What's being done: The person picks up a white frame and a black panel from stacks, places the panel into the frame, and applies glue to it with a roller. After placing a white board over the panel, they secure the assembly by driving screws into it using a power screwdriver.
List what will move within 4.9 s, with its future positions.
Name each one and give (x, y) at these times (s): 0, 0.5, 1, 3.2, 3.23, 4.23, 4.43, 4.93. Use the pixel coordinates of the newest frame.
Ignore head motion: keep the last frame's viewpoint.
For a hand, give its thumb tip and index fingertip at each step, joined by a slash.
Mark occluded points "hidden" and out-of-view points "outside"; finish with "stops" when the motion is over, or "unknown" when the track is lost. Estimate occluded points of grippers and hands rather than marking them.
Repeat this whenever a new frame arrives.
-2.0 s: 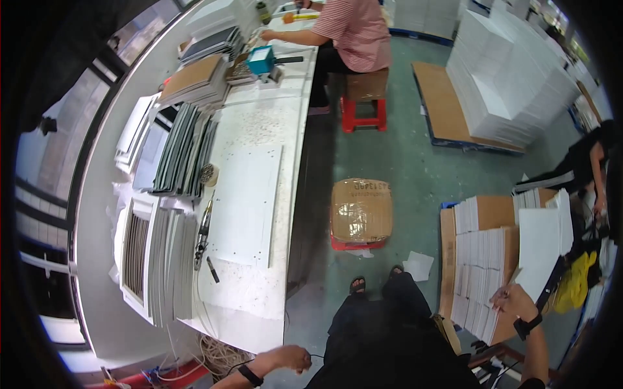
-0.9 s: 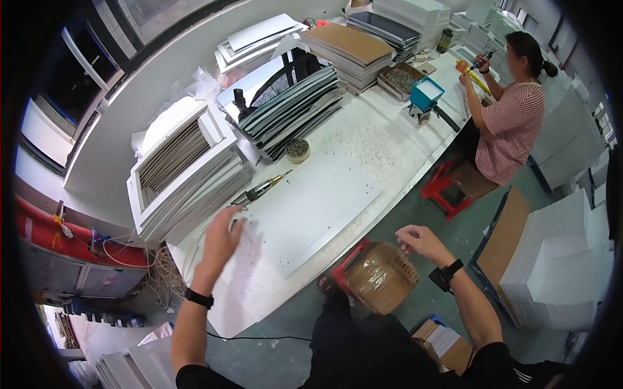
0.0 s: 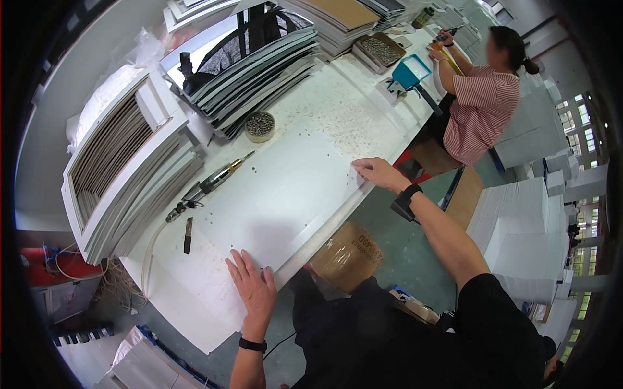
white framed mirror door with backing board: (284, 206) (302, 222) (325, 233) (510, 266) (511, 267) (503, 249) (501, 246) (502, 244)
left hand: (266, 272)/(243, 253) (251, 291)/(242, 282) (261, 280)/(250, 278) (501, 243)/(496, 245) (502, 243)/(498, 246) (492, 232)/(490, 233) stops
right hand: (359, 169)/(356, 164) (363, 198)/(364, 200) (392, 221)/(386, 216) (493, 280)/(483, 278) (493, 281)/(483, 279) (486, 275)/(478, 272) (485, 270)/(476, 269) (484, 266)/(475, 265)

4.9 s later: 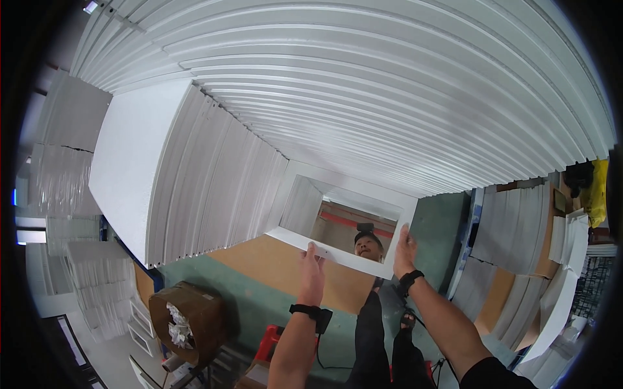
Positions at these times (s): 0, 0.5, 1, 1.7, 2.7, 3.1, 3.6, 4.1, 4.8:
white framed mirror door with backing board: (343, 220) (340, 216) (359, 217) stops
small white protective sheet: hidden hidden hidden (580, 254) (584, 250) hidden (516, 324) (407, 263) (349, 215)
left hand: (310, 244)/(313, 243) (317, 243)/(319, 240) (366, 282)/(368, 277) (562, 268)/(575, 247) (564, 256)/(567, 250) (603, 234)/(605, 231) (451, 290)/(453, 286) (376, 274)/(375, 248) (347, 238)/(336, 210)
right hand: (404, 226)/(400, 232) (387, 233)/(397, 229) (423, 271)/(420, 265) (526, 339)/(520, 336) (514, 345)/(507, 345) (527, 335)/(522, 333) (520, 322)/(515, 313) (430, 274)/(422, 274) (388, 243)/(395, 237)

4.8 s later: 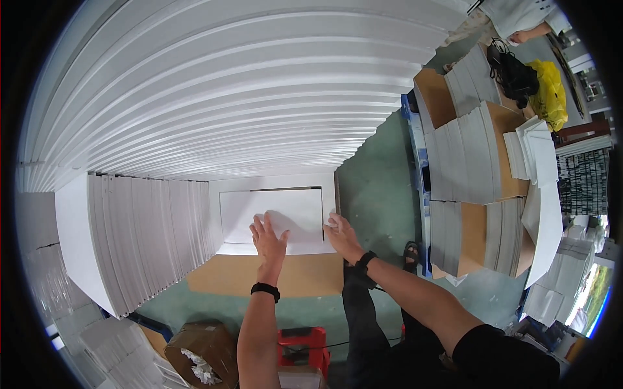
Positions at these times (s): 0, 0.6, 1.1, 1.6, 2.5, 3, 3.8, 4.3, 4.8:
small white protective sheet: (272, 216) (288, 216) (288, 216) (288, 216) (288, 216) (288, 216) (288, 216) (288, 216) hidden
large white protective sheet: (544, 231) (544, 231) (544, 231) (548, 234) (562, 239) (560, 235) (507, 258) (323, 244) (263, 222)
left hand: (287, 234)/(266, 213) (279, 238)/(263, 216) (523, 241)/(534, 221) (528, 180)/(536, 165) (546, 207)/(548, 192) (544, 210)/(549, 197) (395, 272)/(388, 257) (264, 256)/(242, 254) (258, 243)/(238, 254)
right hand: (325, 225)/(331, 216) (398, 268)/(396, 268) (515, 288)/(515, 288) (529, 283)/(523, 281) (537, 287)/(537, 283) (535, 277)/(535, 276) (507, 267)/(507, 270) (389, 235)/(396, 241) (332, 222)/(338, 227)

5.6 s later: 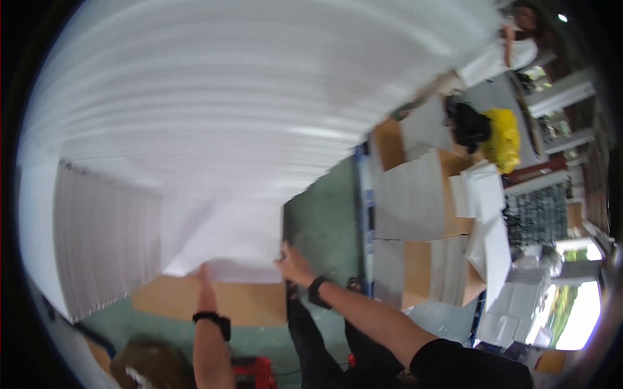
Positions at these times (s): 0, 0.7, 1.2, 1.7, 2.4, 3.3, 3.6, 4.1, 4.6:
large white protective sheet: (226, 238) (245, 282) (245, 282) (245, 282) hidden hidden hidden hidden hidden
left hand: (200, 261)/(199, 263) (312, 366)/(308, 360) (391, 384)/(389, 379) (417, 373)/(414, 370) (431, 384)/(428, 381) (438, 369)/(437, 366) outside outside outside
right hand: (276, 259)/(284, 241) (362, 305)/(361, 304) (362, 351)/(359, 347) outside outside outside stops

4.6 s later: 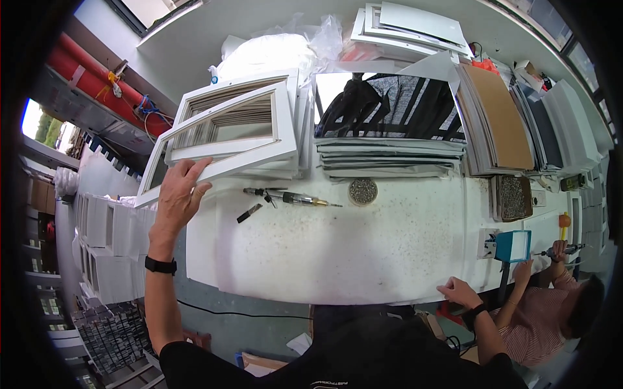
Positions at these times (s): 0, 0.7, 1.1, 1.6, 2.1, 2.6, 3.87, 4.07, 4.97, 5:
white open frame: (220, 136) (327, 264) (345, 249) stops
black-backed mirror panel: (386, 107) (386, 107) (386, 107) (394, 110) (396, 107) (402, 105) (399, 99) (402, 92) (419, 197) (416, 210)
left hand: (212, 187)/(211, 160) (337, 310)/(343, 292) (354, 295)/(360, 277) (320, 144)/(303, 129) (333, 146)/(312, 128) (337, 150)/(323, 132) (353, 155)/(341, 132) (350, 155)/(338, 131) (335, 214)/(325, 201) (334, 226)/(325, 213)
right hand: (440, 289)/(449, 291) (445, 278)/(447, 282) (449, 249)/(448, 249) (469, 140)/(467, 136) (470, 127)/(463, 133) (479, 113)/(476, 115) (462, 112)/(464, 119) (469, 99)/(470, 107) (506, 191)/(501, 159) (494, 203)/(487, 178)

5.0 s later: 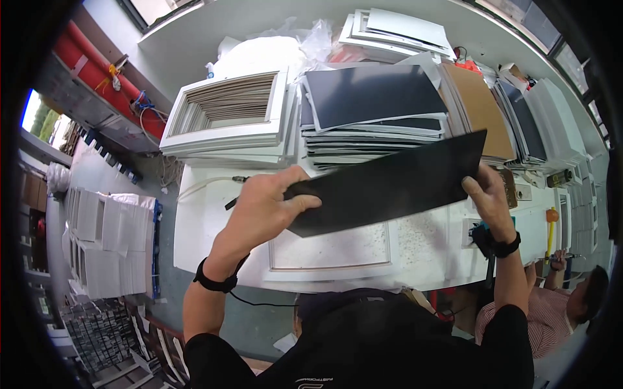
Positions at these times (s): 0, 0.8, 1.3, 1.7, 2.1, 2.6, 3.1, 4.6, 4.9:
black-backed mirror panel: (389, 185) (365, 224) (379, 207) (351, 214) (352, 226) (336, 248) (331, 243) (312, 240) (309, 238)
left hand: (312, 199)/(303, 187) (272, 299)/(268, 284) (312, 361)/(304, 363) (309, 343)/(310, 347) (294, 344)/(290, 348) (274, 286)/(270, 272) (281, 283)/(269, 265) (266, 281)/(255, 260) (258, 275)/(244, 255)
right hand: (465, 176)/(458, 156) (443, 239)/(438, 234) (449, 217)/(441, 211) (423, 211)/(413, 206) (431, 233)/(425, 225) (408, 244)/(402, 242) (396, 230)/(390, 228) (371, 228)/(381, 235) (358, 237)/(371, 241)

